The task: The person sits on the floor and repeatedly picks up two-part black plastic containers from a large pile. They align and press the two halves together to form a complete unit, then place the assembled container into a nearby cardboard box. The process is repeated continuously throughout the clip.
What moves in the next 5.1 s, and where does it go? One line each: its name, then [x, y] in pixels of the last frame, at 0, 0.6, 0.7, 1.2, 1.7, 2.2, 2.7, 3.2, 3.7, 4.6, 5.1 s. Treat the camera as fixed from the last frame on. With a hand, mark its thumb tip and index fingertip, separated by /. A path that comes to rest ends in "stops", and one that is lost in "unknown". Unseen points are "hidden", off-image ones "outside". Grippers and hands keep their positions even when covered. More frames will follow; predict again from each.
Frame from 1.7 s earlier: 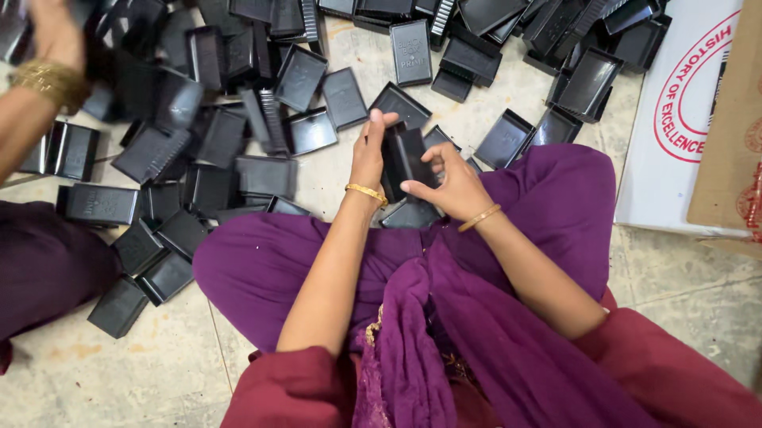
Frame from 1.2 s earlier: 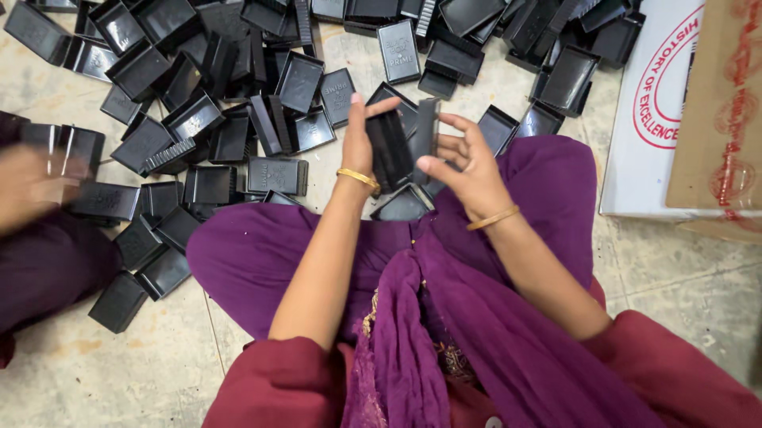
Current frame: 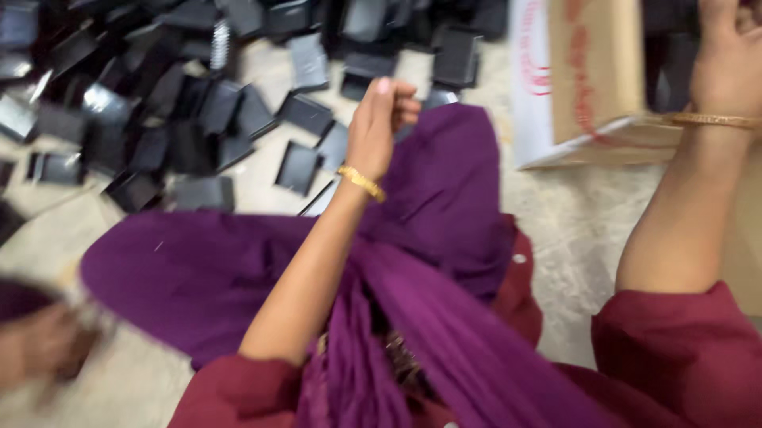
cardboard box full of containers: [607, 77] [680, 52] [694, 51] [711, 123] [392, 111] outside outside outside outside outside hidden
left hand: [379, 84]/[408, 93] [482, 132]/[502, 144] [478, 128]/[505, 142] [499, 129]/[533, 127] [183, 100]/[215, 56] outside outside outside outside outside [219, 426]/[211, 421]
right hand: outside [697, 135]/[670, 166] [708, 150]/[674, 179] [722, 292]/[712, 300] [559, 235]/[557, 210] outside outside outside outside [230, 321]/[219, 313] [226, 246]/[217, 254]

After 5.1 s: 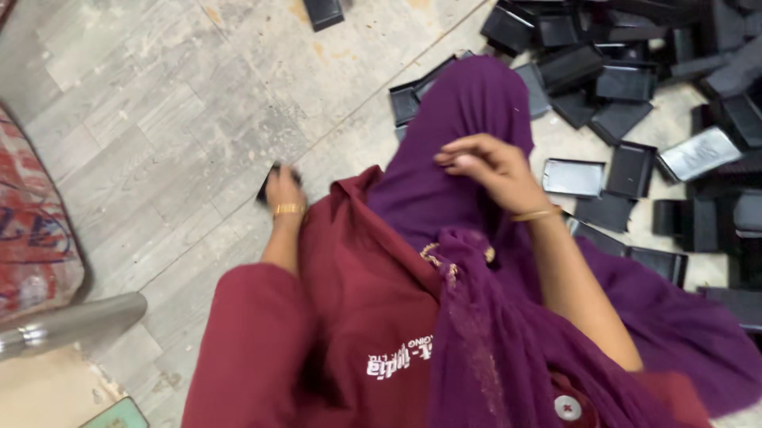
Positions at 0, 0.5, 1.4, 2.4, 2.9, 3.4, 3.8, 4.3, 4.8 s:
black plastic container: [275, 184] [654, 178] [618, 215] outside hidden hidden hidden hidden hidden
black plastic container half: hidden hidden [573, 178] [552, 197] [574, 145] [532, 160] [545, 178] [543, 184] [545, 201]
black plastic container half: hidden hidden hidden [574, 226] [560, 225] [626, 207] [560, 202] [543, 194] [546, 209]
left hand: [291, 171]/[293, 164] [655, 151]/[693, 137] [594, 138]/[610, 122] [550, 186]/[564, 174] [559, 145]/[594, 110] [562, 167]/[560, 158] [558, 128]/[591, 159] [563, 139]/[585, 164] [576, 158]/[565, 171]
right hand: [463, 160]/[452, 152] [591, 218]/[650, 189] [614, 221]/[620, 204] outside [602, 223]/[610, 221] [648, 239]/[667, 227] [575, 212]/[597, 196] [546, 199]/[579, 185] [575, 209]/[554, 202]

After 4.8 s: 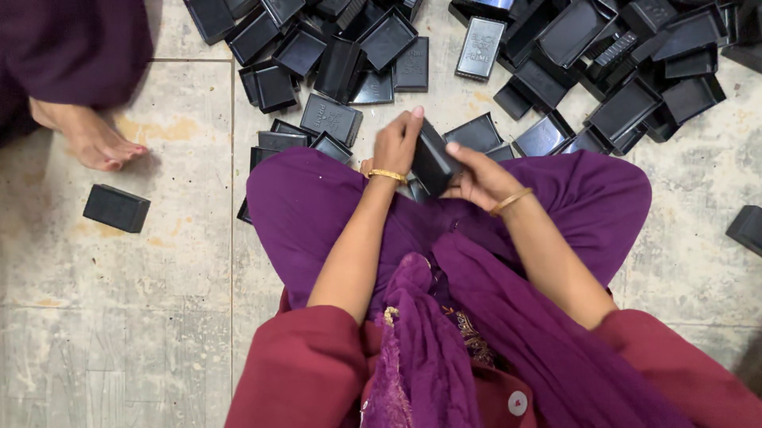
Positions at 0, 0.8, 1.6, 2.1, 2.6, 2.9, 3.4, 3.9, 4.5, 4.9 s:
black plastic container half: hidden [437, 171] [395, 129] [420, 129] [440, 134] [455, 128] [456, 131] [446, 148] [434, 187] [434, 187]
black plastic container half: hidden [536, 86] [536, 86] [534, 91] [462, 121] [467, 120] [465, 128] [451, 141] [434, 185] [434, 185]
black plastic container half: hidden hidden hidden hidden hidden hidden hidden hidden [437, 123] [418, 97]
left hand: [413, 110]/[419, 120] [422, 159]/[425, 145] [368, 100]/[384, 99] [391, 98]/[418, 102] [420, 100]/[441, 98] [433, 102]/[453, 97] [443, 110]/[459, 101] [423, 106]/[408, 121] [416, 126]/[412, 105] [409, 103]/[405, 60]
right hand: [449, 151]/[432, 155] outside [478, 157]/[479, 135] [513, 126]/[532, 97] [449, 150]/[472, 116] [447, 154]/[471, 116] [460, 159]/[467, 130] [446, 172]/[454, 153] [472, 193]/[486, 170] [509, 117]/[527, 82]

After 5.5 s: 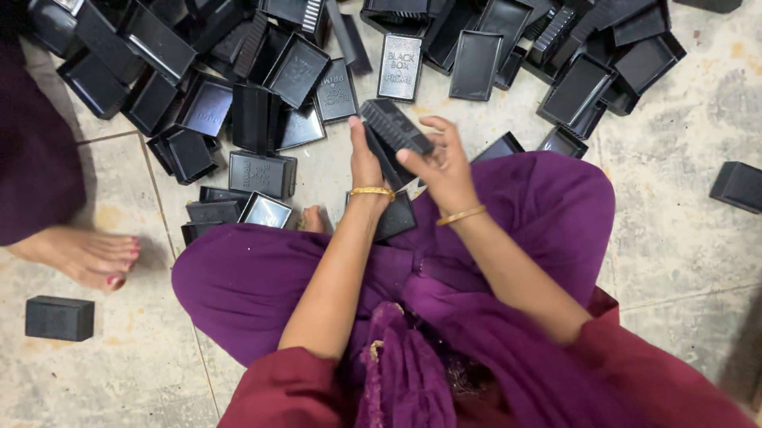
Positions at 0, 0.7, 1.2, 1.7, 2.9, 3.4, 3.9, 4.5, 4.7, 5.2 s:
empty cardboard box with red tape: hidden hidden outside [162, 394] [682, 122] [743, 150] [760, 177] [735, 143] stops
black plastic container half: [395, 216] [395, 216] hidden hidden hidden hidden hidden [394, 215] [387, 211] [406, 193]
black plastic container half: [395, 214] [395, 214] hidden hidden hidden hidden hidden [395, 212] [388, 208] [407, 189]
black plastic container half: [383, 155] [373, 176] [382, 179] [355, 197] hidden hidden hidden [390, 196] [386, 199] [415, 148]
black plastic container half: [396, 126] [377, 165] [382, 174] [354, 195] hidden hidden hidden [391, 194] [387, 197] [416, 143]
left hand: [347, 118]/[382, 112] [350, 131]/[332, 149] outside [142, 356]/[117, 378] outside [622, 120]/[641, 35] [504, 130]/[503, 87] [367, 209]/[358, 194] [369, 212]/[368, 193] [395, 117]/[392, 106]
right hand: [406, 159]/[420, 135] [395, 183]/[395, 165] [389, 168]/[395, 147] [336, 179]/[340, 157] outside/[760, 180] [747, 208]/[719, 200] outside [384, 218]/[381, 191] [390, 223]/[382, 183] [406, 180]/[435, 117]

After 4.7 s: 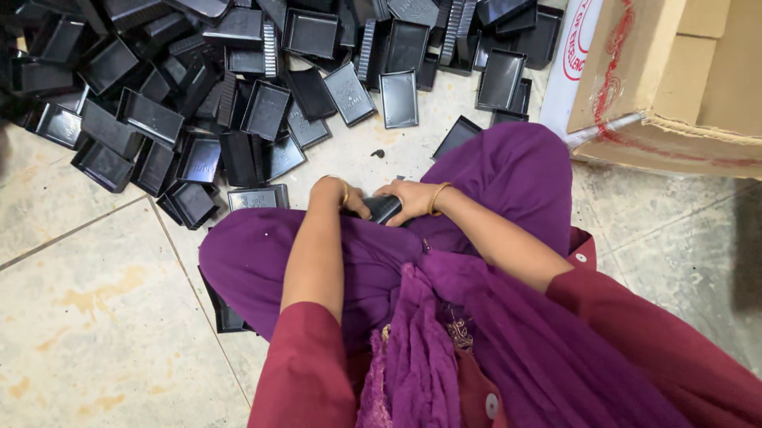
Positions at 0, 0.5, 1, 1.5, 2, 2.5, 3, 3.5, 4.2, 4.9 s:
black plastic container half: [383, 216] [391, 189] [685, 57] hidden hidden hidden hidden hidden hidden hidden
black plastic container half: [383, 214] [391, 185] [689, 52] hidden hidden hidden hidden hidden hidden hidden
black plastic container half: [381, 208] [392, 152] [744, 15] hidden hidden hidden hidden hidden hidden hidden
black plastic container half: [381, 206] [392, 147] [744, 9] hidden hidden hidden hidden hidden hidden hidden
black plastic container half: [311, 93] [311, 93] [311, 92] [365, 162] [375, 164] [347, 142] [367, 155] [348, 142] [359, 161] hidden
black plastic container half: [399, 99] [399, 99] [399, 99] [405, 108] [423, 116] [411, 128] [362, 121] [359, 140] [366, 155] hidden
black plastic container half: hidden hidden hidden hidden hidden hidden hidden hidden [242, 159] [289, 128]
left hand: [368, 223]/[364, 208] [368, 130]/[365, 123] [339, 127]/[319, 101] [372, 159]/[344, 141] [383, 167]/[369, 138] [317, 98]/[331, 106] [353, 119]/[359, 108] [305, 108]/[341, 98] [311, 115]/[333, 132] [363, 151]/[309, 122]
right hand: [389, 228]/[374, 194] [391, 182]/[403, 121] [709, 48]/outside [409, 104]/[428, 56] [424, 120]/[441, 107] [409, 132]/[430, 125] [371, 163]/[370, 108] [368, 173]/[372, 136] [384, 178]/[388, 158] [505, 89]/[504, 86]

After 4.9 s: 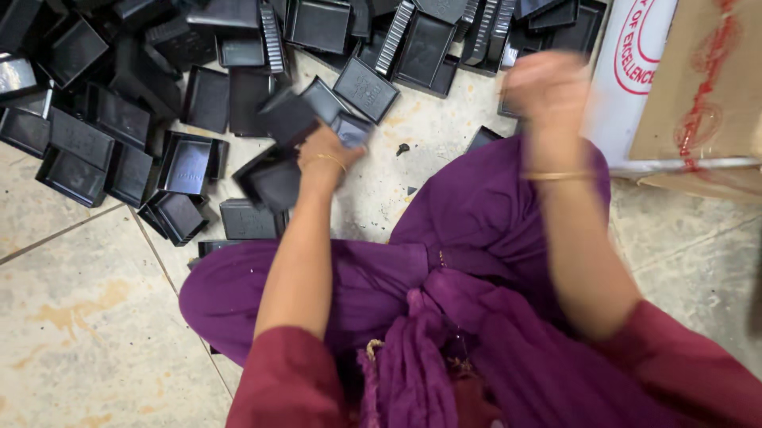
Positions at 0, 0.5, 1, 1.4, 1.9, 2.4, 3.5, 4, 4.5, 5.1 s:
black plastic container half: [286, 119] [283, 122] [346, 149] [347, 143] [343, 155] hidden hidden hidden hidden hidden
black plastic container half: [324, 102] [347, 124] [349, 129] [344, 130] [337, 149] hidden hidden hidden hidden hidden
black plastic container half: hidden hidden hidden hidden hidden hidden [321, 96] [340, 118] [376, 151] [373, 162]
black plastic container half: hidden hidden hidden hidden hidden hidden [442, 116] [413, 127] [411, 129] [381, 159]
left hand: [367, 147]/[307, 112] [288, 131]/[263, 120] [319, 101]/[342, 103] [305, 103]/[333, 103] [281, 98]/[311, 116] [194, 297]/[124, 284] [321, 120]/[301, 116] [352, 149]/[341, 135] [356, 131]/[377, 131] [348, 129]/[374, 122]
right hand: [532, 90]/[531, 86] [374, 151]/[364, 140] [377, 157]/[382, 125] [362, 181]/[376, 132] [368, 180]/[380, 160] [604, 87]/[720, 9] [454, 135]/[463, 100] [415, 163]/[426, 140] [397, 176]/[421, 147] [387, 191]/[387, 155]

